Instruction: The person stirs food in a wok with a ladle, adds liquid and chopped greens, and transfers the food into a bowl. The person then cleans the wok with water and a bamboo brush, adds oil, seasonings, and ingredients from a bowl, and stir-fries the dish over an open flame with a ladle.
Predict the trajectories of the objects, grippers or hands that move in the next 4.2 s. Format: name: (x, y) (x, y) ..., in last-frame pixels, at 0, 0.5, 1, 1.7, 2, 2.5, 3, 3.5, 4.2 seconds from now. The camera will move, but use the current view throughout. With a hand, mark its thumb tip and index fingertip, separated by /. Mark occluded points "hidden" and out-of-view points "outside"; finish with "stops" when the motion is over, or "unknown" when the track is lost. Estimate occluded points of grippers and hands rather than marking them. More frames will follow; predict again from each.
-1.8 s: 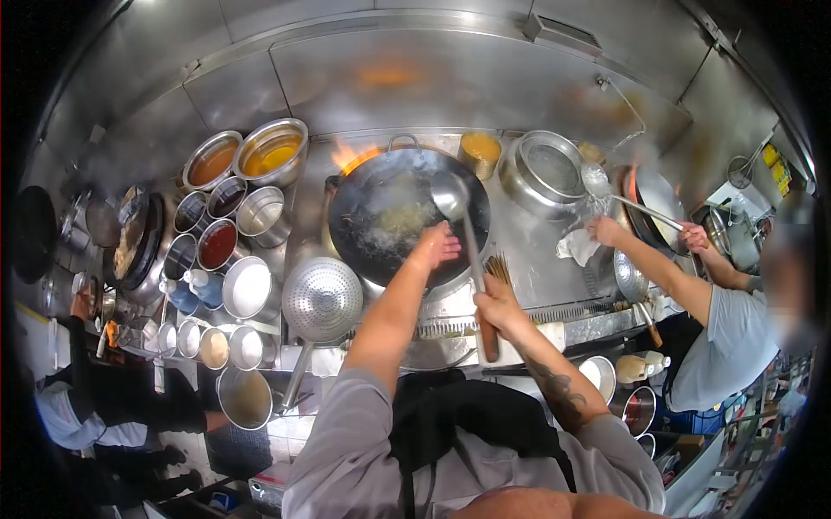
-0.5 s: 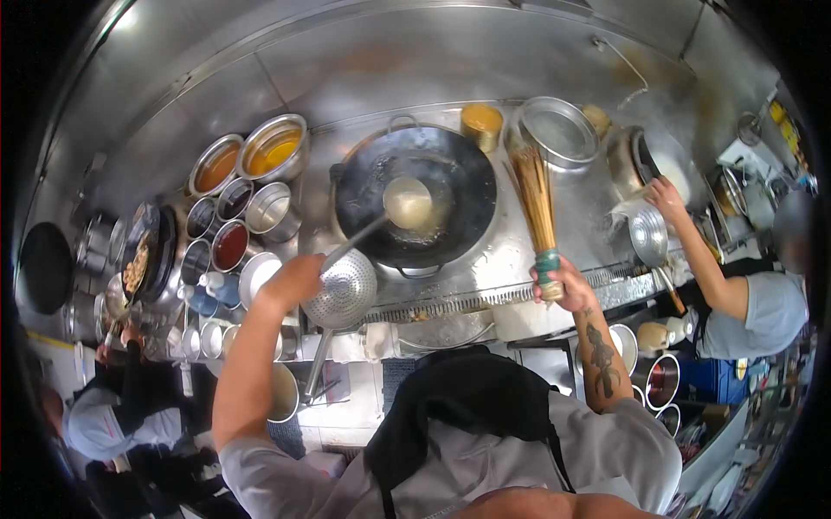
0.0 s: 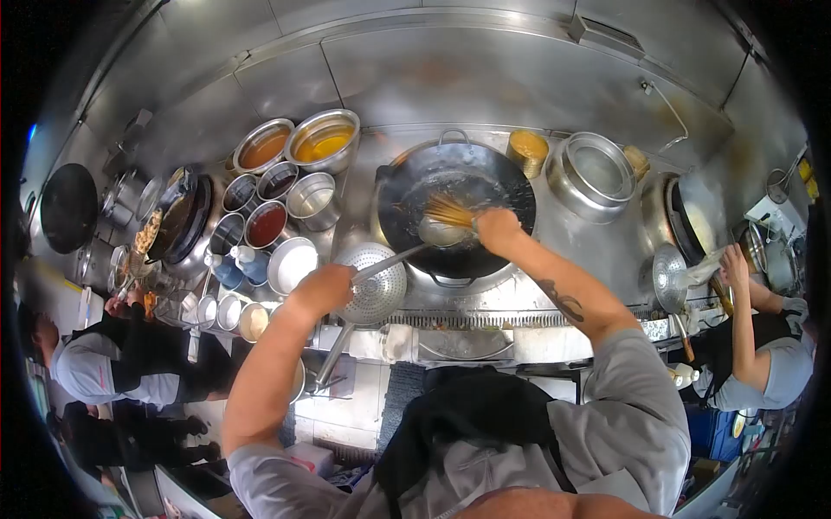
long steel ladle: (404, 256) (403, 254) (402, 242) (397, 245) (393, 247) (394, 270) (410, 260) (519, 235) (570, 298)
bamboo wok brush: (460, 215) (460, 217) (466, 230) (459, 231) (467, 219) (493, 225) (508, 211) (626, 180) (637, 237)
left hand: (346, 289)/(352, 277) (350, 285)/(354, 276) (351, 269)/(354, 263) (343, 263)/(344, 262) (342, 269)/(341, 267) (355, 325)/(345, 324) (385, 332)/(379, 334) (491, 317)/(490, 293) (554, 321)/(552, 315)
right hand: (481, 236)/(486, 225) (482, 241)/(486, 232) (493, 246)/(500, 236) (488, 237)/(492, 232) (488, 226)/(493, 217) (512, 226)/(515, 216) (523, 228)/(532, 217) (633, 219)/(634, 213) (640, 277)/(636, 270)

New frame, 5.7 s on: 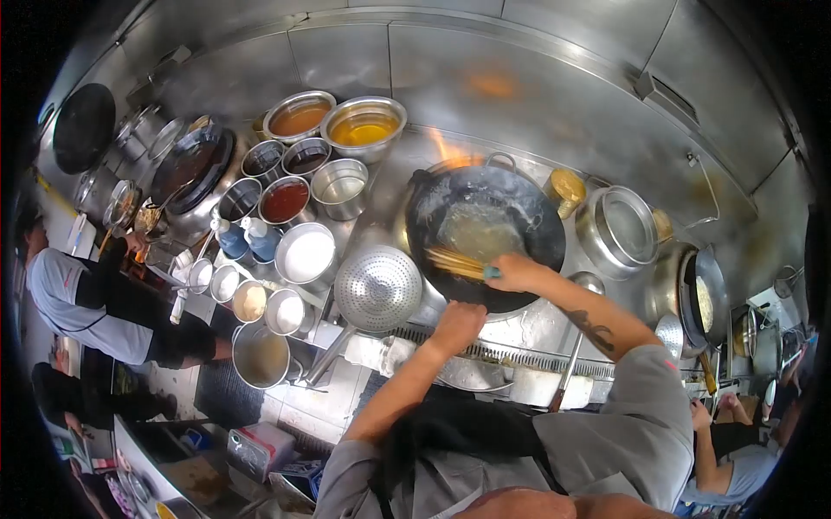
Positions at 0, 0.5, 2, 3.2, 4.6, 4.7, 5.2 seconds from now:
bamboo wok brush: (466, 266) (480, 209) (482, 242) (468, 213) (500, 239) (505, 214) (479, 235)
right hand: (485, 274)/(490, 262) (483, 236)/(495, 230) (490, 260)/(494, 253) (480, 236)/(489, 232) (510, 250)/(515, 247) (513, 238)/(517, 235) (496, 251)/(503, 244)

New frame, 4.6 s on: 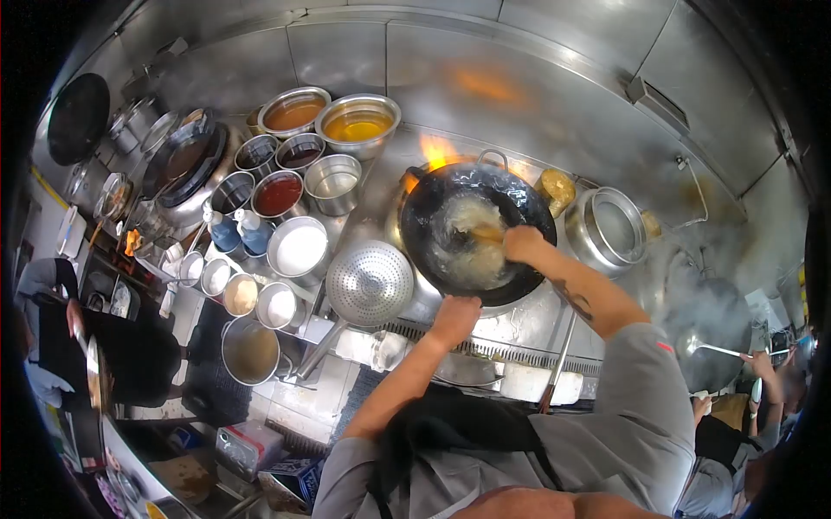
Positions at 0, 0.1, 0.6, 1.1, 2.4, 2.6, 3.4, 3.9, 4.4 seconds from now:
bamboo wok brush: (492, 235) (497, 211) (471, 230) (467, 252) (446, 225) (444, 242) (452, 215) (521, 249) (452, 221)
right hand: (502, 246)/(506, 243) (505, 234)/(509, 231) (488, 247)/(495, 240) (481, 255)/(486, 250) (464, 242)/(466, 234) (466, 262)/(469, 256) (467, 241)/(474, 238) (537, 266)/(544, 260) (461, 241)/(467, 242)

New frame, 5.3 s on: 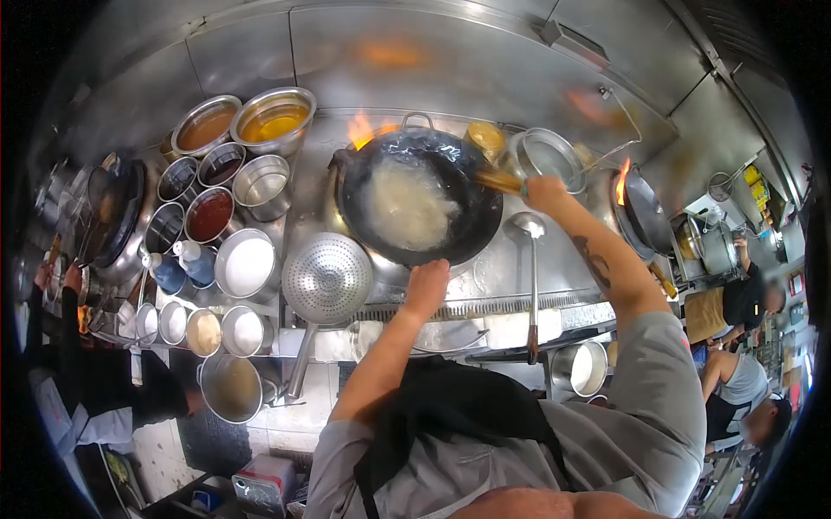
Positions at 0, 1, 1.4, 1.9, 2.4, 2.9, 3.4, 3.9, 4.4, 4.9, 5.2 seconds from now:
bamboo wok brush: (505, 183) (455, 211) (426, 198) (414, 224) (459, 235) (441, 170) (439, 190) (431, 167) (450, 248) (503, 220) (496, 199)
right hand: (523, 199)/(530, 192) (476, 223)/(482, 219) (450, 209)/(455, 205) (433, 230)/(440, 225) (477, 242)/(483, 233) (451, 185)/(459, 183) (449, 210)/(454, 200) (439, 186)/(450, 183) (473, 252)/(476, 246) (522, 232)/(529, 225) (526, 222)/(530, 210)

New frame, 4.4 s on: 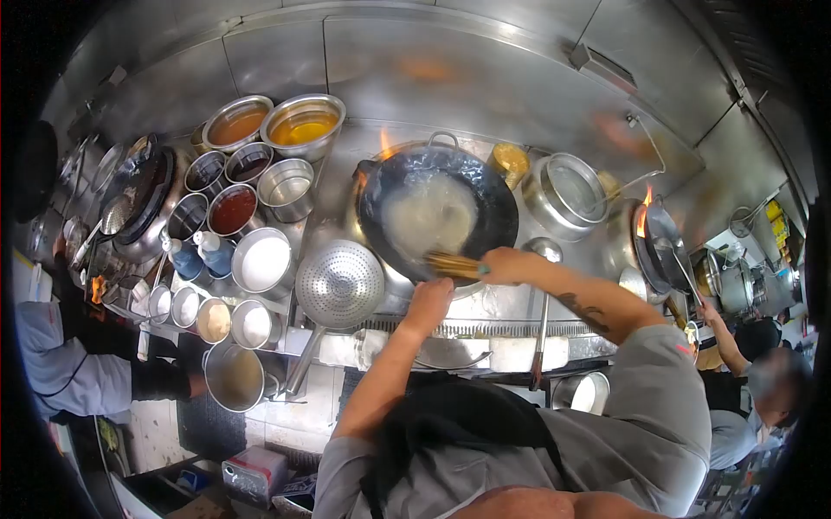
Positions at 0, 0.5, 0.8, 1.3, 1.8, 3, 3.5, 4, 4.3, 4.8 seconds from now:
bamboo wok brush: (461, 267) (517, 244) (511, 223) (488, 174) (448, 261) (519, 249) (519, 324) (575, 280) (520, 269) (514, 203)
black wok: (438, 217) (439, 215) (438, 215) (438, 216) (439, 215) (439, 215) (442, 214) (442, 232) (459, 228) (510, 209)
white cloth: (371, 348) (371, 348) (371, 348) (371, 348) (369, 347) (407, 310) (418, 288) (387, 295) (409, 282) (488, 240)
left hand: (452, 292)/(448, 293) (454, 294)/(450, 294) (455, 295)/(450, 295) (453, 311)/(452, 296) (377, 365)/(353, 340) (398, 287)/(418, 297) (436, 282)/(433, 281) (408, 296)/(407, 295) (437, 286)/(428, 282) (517, 260)/(497, 230)
right hand: (484, 273)/(488, 268) (534, 257)/(542, 251) (538, 248)/(544, 236) (508, 185)/(516, 181) (470, 265)/(475, 258) (539, 270)/(540, 260) (527, 327)/(515, 336) (580, 301)/(566, 305) (531, 290)/(514, 292) (525, 215)/(509, 219)

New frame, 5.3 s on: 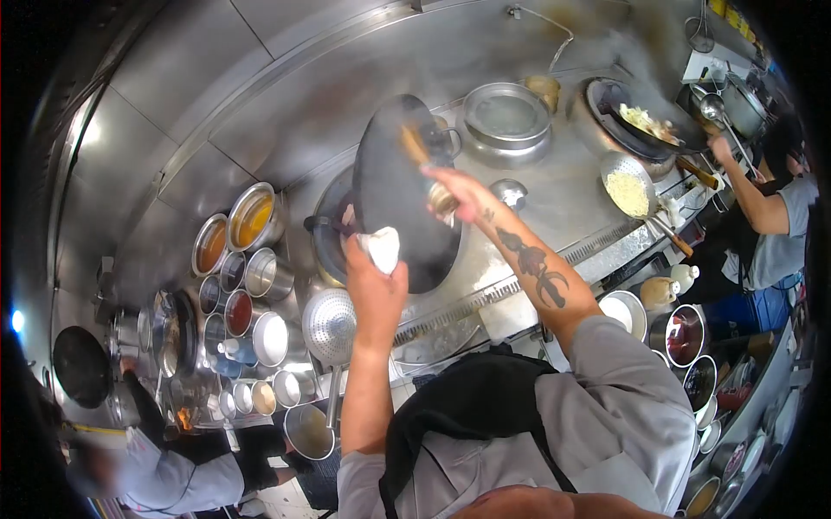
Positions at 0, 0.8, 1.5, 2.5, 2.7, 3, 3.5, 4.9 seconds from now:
long steel ladle: (513, 208) (513, 208) (509, 251) (518, 232) (520, 228) (523, 222) (520, 183) (220, 234)
bamboo wok brush: (426, 166) (497, 163) (479, 284) stops
black wok: (406, 195) (376, 236) (378, 226) stops
white cloth: (380, 249) (351, 316) (374, 325) (377, 374) stops
left hand: (393, 262)/(358, 235) (363, 308)/(359, 306) (376, 318)/(379, 316) (395, 427)/(369, 427) (420, 448)/(403, 451) (456, 461)/(443, 461) (406, 446)/(401, 442) (394, 458)/(391, 457)
right hand: (424, 173)/(425, 184) (509, 202)/(512, 186) (521, 297)/(527, 285) (516, 285)/(519, 282) (536, 268)/(540, 268) (553, 270)/(556, 271) (545, 235)/(545, 233) (250, 215)/(251, 219)

